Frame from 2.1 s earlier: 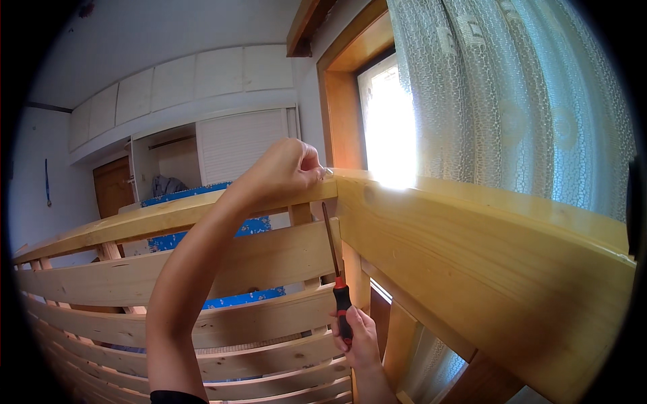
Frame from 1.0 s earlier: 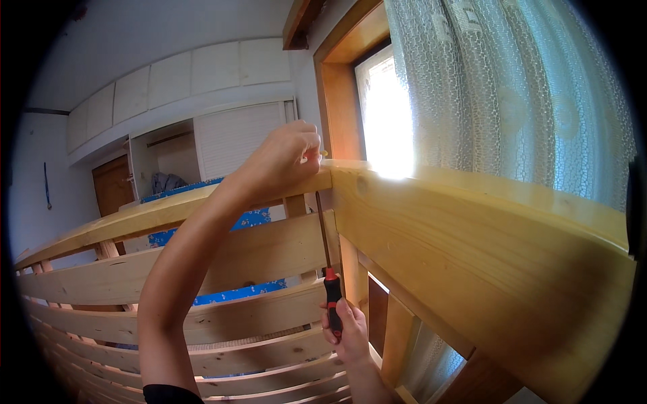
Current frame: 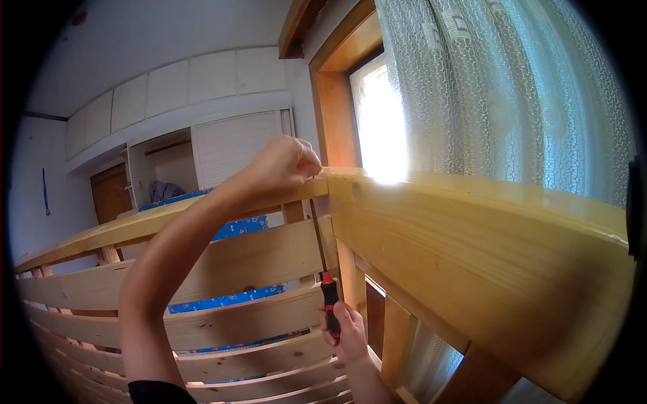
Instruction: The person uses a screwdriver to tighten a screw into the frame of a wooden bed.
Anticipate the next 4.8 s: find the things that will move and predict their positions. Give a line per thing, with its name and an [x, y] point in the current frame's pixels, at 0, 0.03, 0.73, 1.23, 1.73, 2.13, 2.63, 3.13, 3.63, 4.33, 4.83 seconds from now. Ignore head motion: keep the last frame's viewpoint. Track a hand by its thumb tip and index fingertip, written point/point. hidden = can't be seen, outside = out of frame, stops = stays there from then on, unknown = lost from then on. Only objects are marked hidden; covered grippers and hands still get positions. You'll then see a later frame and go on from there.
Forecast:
red and black screwdriver: [327, 278] [326, 278] [327, 280] [331, 282] [325, 283] [325, 287] [339, 286] [344, 287] [345, 284] [344, 286] [347, 342]
small yellow plastic cap: [320, 167] [320, 167] [319, 153] [313, 156] [324, 168] [319, 165] [313, 161] [309, 161] [313, 165] [301, 130] [288, 301]
left hand: [313, 173]/[314, 173] [314, 171]/[314, 174] [320, 159]/[310, 171] [312, 160]/[308, 170] [320, 170]/[302, 175] [318, 168]/[303, 174] [308, 170]/[300, 176] [304, 168]/[297, 177] [306, 170]/[298, 176] [299, 136]/[295, 145] [279, 300]/[294, 286]
right hand: [341, 302]/[322, 308] [340, 302]/[321, 309] [341, 305]/[322, 310] [344, 306]/[325, 311] [339, 308]/[320, 313] [341, 310]/[322, 315] [353, 310]/[333, 315] [360, 309]/[340, 315] [361, 307]/[341, 313] [358, 312]/[338, 317] [360, 366]/[340, 368]

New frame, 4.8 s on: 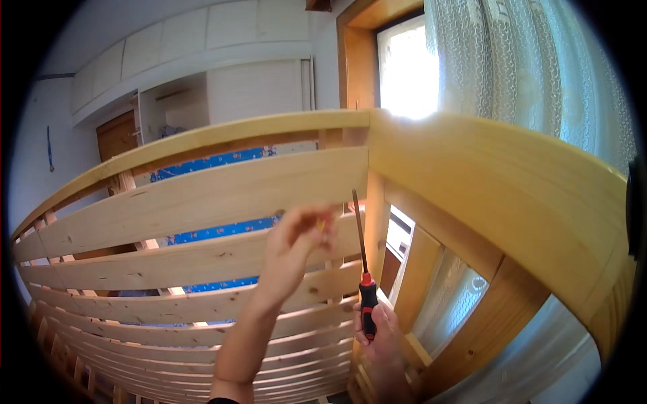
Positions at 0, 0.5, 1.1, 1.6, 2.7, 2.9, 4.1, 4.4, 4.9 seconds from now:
red and black screwdriver: [367, 279] [378, 346] [376, 350] [369, 356] [355, 240] [364, 216] [362, 204] stops
small yellow plastic cap: [321, 225] [331, 284] [339, 331] [313, 325] hidden hidden hidden hidden hidden
left hand: [314, 223]/[329, 211] [362, 330]/[363, 347] [331, 324]/[348, 326] [309, 327]/[310, 325] [295, 89]/[291, 92] [345, 137]/[345, 129] [353, 159]/[351, 147] stops
right hand: [379, 304]/[357, 306] [386, 367]/[373, 367] [383, 372]/[369, 372] [375, 379]/[363, 378] [360, 271]/[352, 279] [366, 247]/[360, 257] [367, 232]/[360, 240] [373, 230]/[357, 239] [374, 226]/[352, 239]

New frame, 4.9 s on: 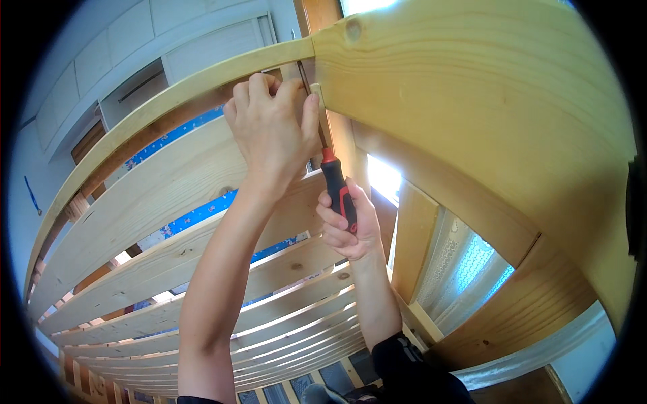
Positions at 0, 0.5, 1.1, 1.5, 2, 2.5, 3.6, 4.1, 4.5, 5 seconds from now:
red and black screwdriver: [329, 156] [322, 159] [321, 160] [319, 145] [314, 126] [316, 129] [323, 150] [317, 148] [315, 160] [346, 176]
left hand: [311, 100]/[298, 85] [308, 100]/[297, 91] [309, 101]/[295, 89] [324, 135]/[318, 134] [316, 127]/[333, 137] [315, 129]/[335, 139] [330, 147]/[325, 166] [321, 144]/[318, 161] [318, 161]/[312, 168] [326, 160]/[323, 162]
right hand: [352, 181]/[326, 202] [348, 182]/[317, 202] [333, 186]/[322, 209] [339, 187]/[328, 208] [337, 190]/[329, 199] [342, 187]/[322, 206] [339, 189]/[332, 204] [339, 186]/[326, 210] [340, 189]/[312, 209] [356, 208]/[350, 218]

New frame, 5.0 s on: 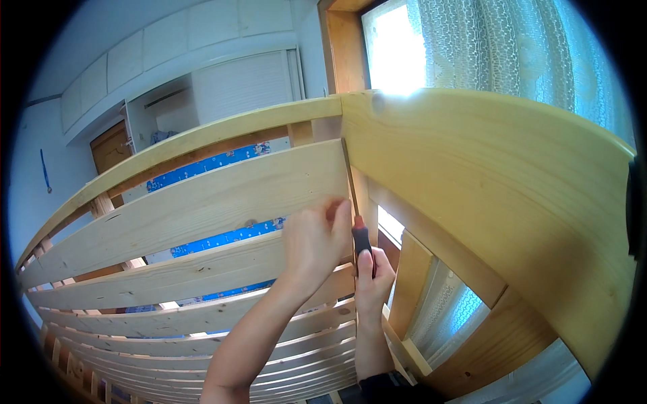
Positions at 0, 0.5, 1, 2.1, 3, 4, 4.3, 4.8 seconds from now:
red and black screwdriver: [359, 221] [356, 244] [361, 269] [419, 342] [386, 210] [341, 204] stops
left hand: [344, 207]/[341, 207] [329, 161]/[321, 144] [336, 163]/[320, 140] [353, 197]/[344, 161] [358, 207]/[354, 174] [340, 169]/[340, 187] [338, 169]/[340, 182] [336, 169]/[335, 185]
right hand: [365, 251]/[358, 258] [358, 274]/[360, 270] [357, 293]/[364, 287] [409, 364]/[412, 357] [385, 243]/[384, 248] [358, 229]/[337, 243] [357, 229]/[331, 245] [351, 224]/[333, 244]

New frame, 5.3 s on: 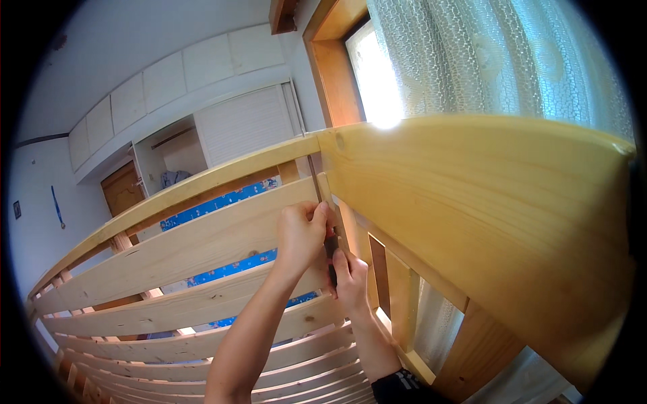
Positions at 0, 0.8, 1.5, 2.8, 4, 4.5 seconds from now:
left hand: [325, 206]/[328, 220] [329, 210]/[336, 222] [329, 206]/[338, 214] [329, 202]/[341, 214] [328, 205]/[341, 215] [335, 220]/[334, 231]
right hand: [337, 252]/[326, 265] [346, 246]/[330, 267] [355, 248]/[332, 268] [359, 251]/[337, 260] [359, 251]/[335, 259] [350, 256]/[339, 263]

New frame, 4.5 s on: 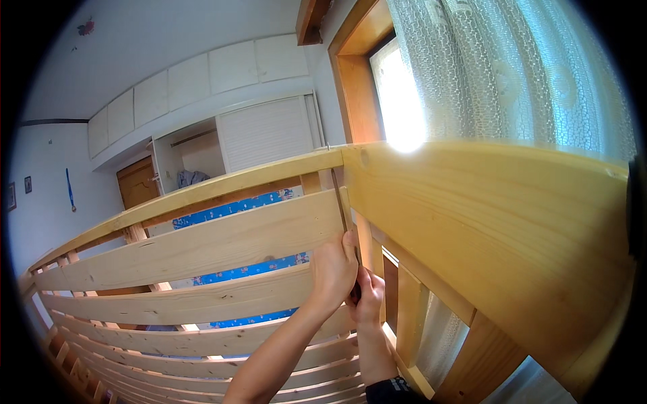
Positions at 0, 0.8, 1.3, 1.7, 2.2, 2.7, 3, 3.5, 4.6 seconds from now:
metal screw: [329, 147] [329, 148] [329, 147] [331, 149] [330, 147] [334, 156] [339, 159] [338, 158] [333, 158]
right hand: [361, 269]/[349, 275] [366, 264]/[348, 275] [354, 269]/[353, 268] [370, 268]/[353, 277] [375, 268]/[353, 282] [362, 273]/[347, 288] [368, 277]/[346, 285] [346, 280]/[339, 286] [365, 272]/[345, 278]

